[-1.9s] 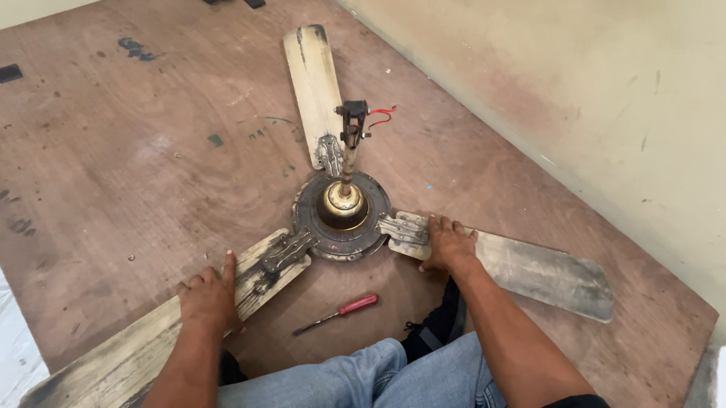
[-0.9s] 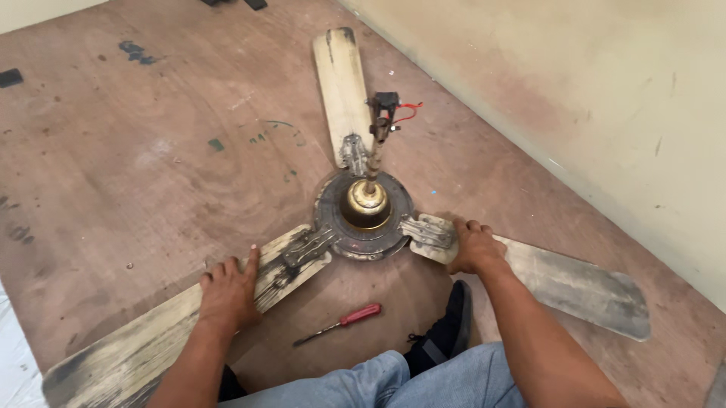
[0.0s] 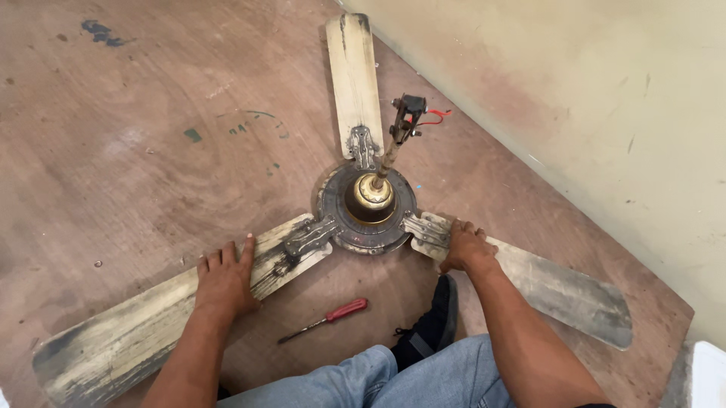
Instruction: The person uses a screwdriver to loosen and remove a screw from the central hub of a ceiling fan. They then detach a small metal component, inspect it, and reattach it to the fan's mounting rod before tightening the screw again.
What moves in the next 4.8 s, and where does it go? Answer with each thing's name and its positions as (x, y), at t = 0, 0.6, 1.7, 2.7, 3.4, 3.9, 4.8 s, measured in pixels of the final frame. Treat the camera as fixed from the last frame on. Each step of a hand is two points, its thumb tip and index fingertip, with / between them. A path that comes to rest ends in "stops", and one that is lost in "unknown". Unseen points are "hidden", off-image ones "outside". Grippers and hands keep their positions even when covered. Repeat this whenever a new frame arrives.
three-blade ceiling fan: (368, 206) (368, 207) (364, 208) (364, 207) (366, 206) (369, 208) (354, 201)
red-handled screwdriver: (327, 318) (327, 318) (327, 318) (327, 318) (327, 318) (327, 318) (368, 211)
left hand: (258, 306)/(250, 233) (258, 305)/(250, 232) (267, 321)/(249, 243) (262, 305)/(255, 233) (269, 311)/(266, 241) (282, 309)/(268, 234) (304, 228)/(296, 207)
right hand: (441, 275)/(458, 220) (430, 268)/(448, 225) (429, 264)/(439, 216) (427, 263)/(439, 221) (433, 258)/(440, 210) (380, 292)/(366, 269) (359, 214)/(360, 195)

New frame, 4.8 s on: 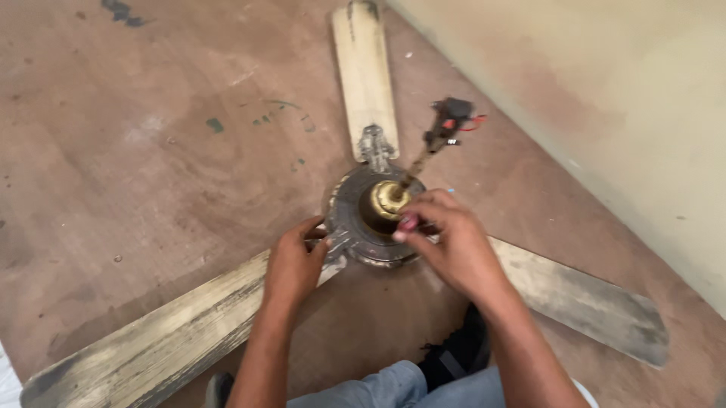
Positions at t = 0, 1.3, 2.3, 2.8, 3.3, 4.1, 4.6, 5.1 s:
red-handled screwdriver: (402, 226) (367, 212) (367, 213) (368, 213) (366, 215) stops
left hand: (329, 240)/(319, 215) (364, 229)/(363, 209) (364, 231)/(362, 213) (363, 228)/(365, 210) (365, 233)/(364, 212) (362, 233)/(365, 215) (363, 234)/(366, 207) (365, 228)/(365, 209)
right hand: (399, 237)/(401, 215) (374, 219)/(373, 197) (365, 219)/(375, 200) (365, 218)/(374, 201) (363, 222)/(369, 201) (361, 226)/(371, 208) stops

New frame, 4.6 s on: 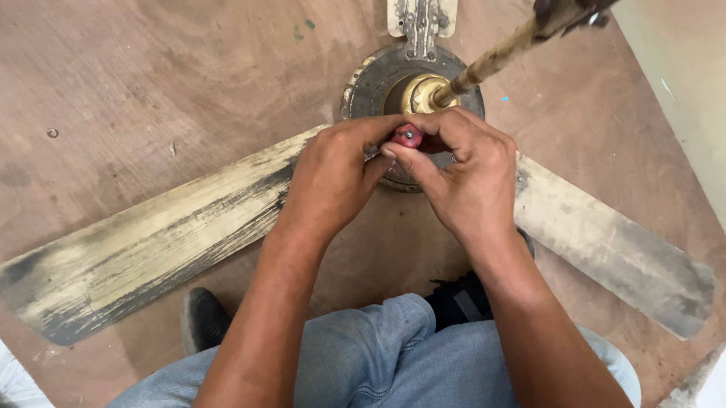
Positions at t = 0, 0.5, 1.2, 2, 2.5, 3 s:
red-handled screwdriver: (400, 138) (401, 135) (398, 137) (412, 121) stops
left hand: (392, 156)/(403, 113) (396, 148)/(400, 117) (399, 145)/(393, 122) (407, 144)/(406, 103) stops
right hand: (390, 146)/(407, 120) (389, 142)/(408, 122) (388, 145)/(403, 114) (408, 126)/(429, 102) (408, 129)/(421, 97) (407, 132)/(419, 104)

